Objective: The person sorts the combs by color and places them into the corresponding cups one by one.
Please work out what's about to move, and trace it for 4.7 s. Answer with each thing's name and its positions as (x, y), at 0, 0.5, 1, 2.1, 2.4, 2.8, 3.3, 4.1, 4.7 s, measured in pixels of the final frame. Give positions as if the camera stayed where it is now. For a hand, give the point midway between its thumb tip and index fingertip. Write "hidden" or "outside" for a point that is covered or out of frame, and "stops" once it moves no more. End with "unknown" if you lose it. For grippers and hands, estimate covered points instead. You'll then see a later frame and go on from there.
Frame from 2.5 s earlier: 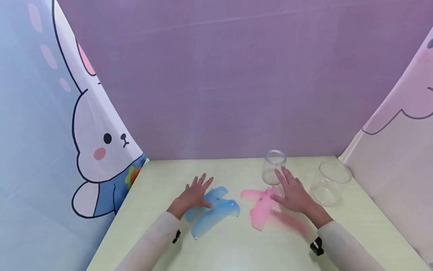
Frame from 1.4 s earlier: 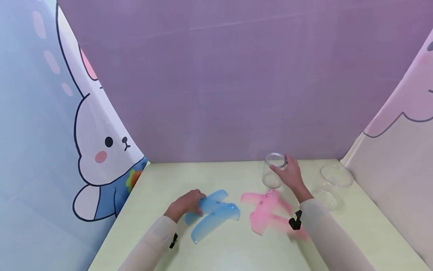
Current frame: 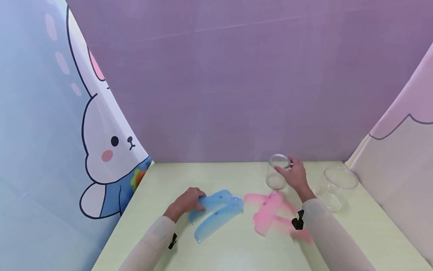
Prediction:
blue comb: (223, 202) (227, 191) (234, 178) (254, 162) (261, 160) (266, 158) (277, 166) stops
left hand: (204, 204) (212, 192) (220, 181) (241, 164) (247, 159) (256, 154) (258, 155) (229, 168) (215, 183)

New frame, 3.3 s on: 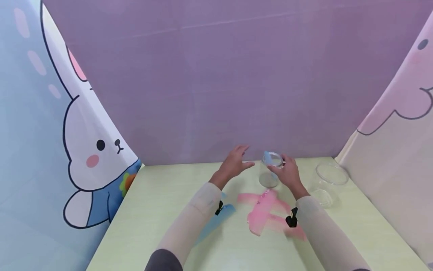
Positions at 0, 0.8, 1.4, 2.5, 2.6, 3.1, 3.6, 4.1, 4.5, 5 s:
blue comb: (223, 196) (223, 196) (223, 196) (203, 211) (203, 211) (202, 210) (203, 210) (201, 207) (205, 200) (213, 192)
left hand: (251, 155) (222, 168) (208, 184) (192, 215) (192, 216) (191, 219) (191, 219) (191, 213) (196, 205) (201, 199)

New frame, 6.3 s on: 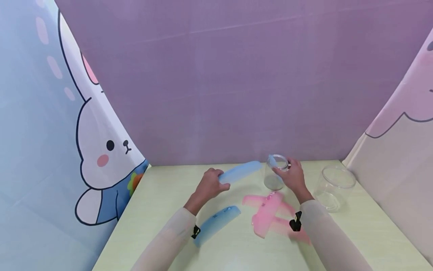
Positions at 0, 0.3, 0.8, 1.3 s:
blue comb: (237, 173) (243, 170) (251, 167) (258, 163)
left hand: (225, 180) (230, 176) (237, 172) (243, 165)

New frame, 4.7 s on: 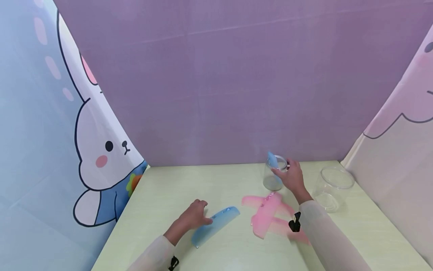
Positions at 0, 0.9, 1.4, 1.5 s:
left hand: (208, 213) (203, 233) (202, 237) (202, 237)

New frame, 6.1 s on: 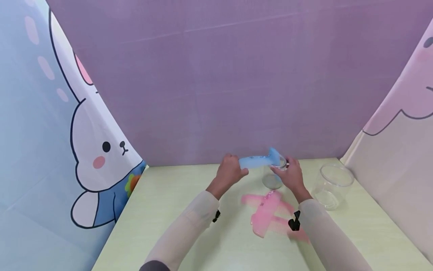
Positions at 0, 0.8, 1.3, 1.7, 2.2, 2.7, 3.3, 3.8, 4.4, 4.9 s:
blue comb: (257, 162) (270, 156) (273, 163) stops
pink comb: (265, 214) (265, 214) (265, 214) (265, 214) (265, 214) (265, 214) (267, 210) (271, 210) stops
left hand: (240, 171) (260, 151) (264, 158) (251, 166) (249, 192) (255, 212) (261, 224) (258, 226) stops
right hand: (275, 165) (276, 163) (276, 164) (276, 164) (290, 156) (324, 161) (337, 175) stops

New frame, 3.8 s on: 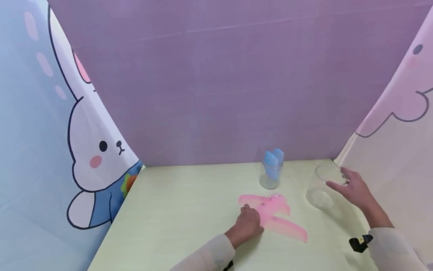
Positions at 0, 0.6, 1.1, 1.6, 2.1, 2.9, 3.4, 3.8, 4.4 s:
pink comb: (268, 211) (267, 211) (269, 208) (270, 201) (280, 188) (300, 181) (304, 178) (310, 175) (319, 174)
left hand: (255, 227) (254, 227) (255, 224) (256, 215) (262, 204) (282, 192) (289, 184) (298, 179) (307, 170)

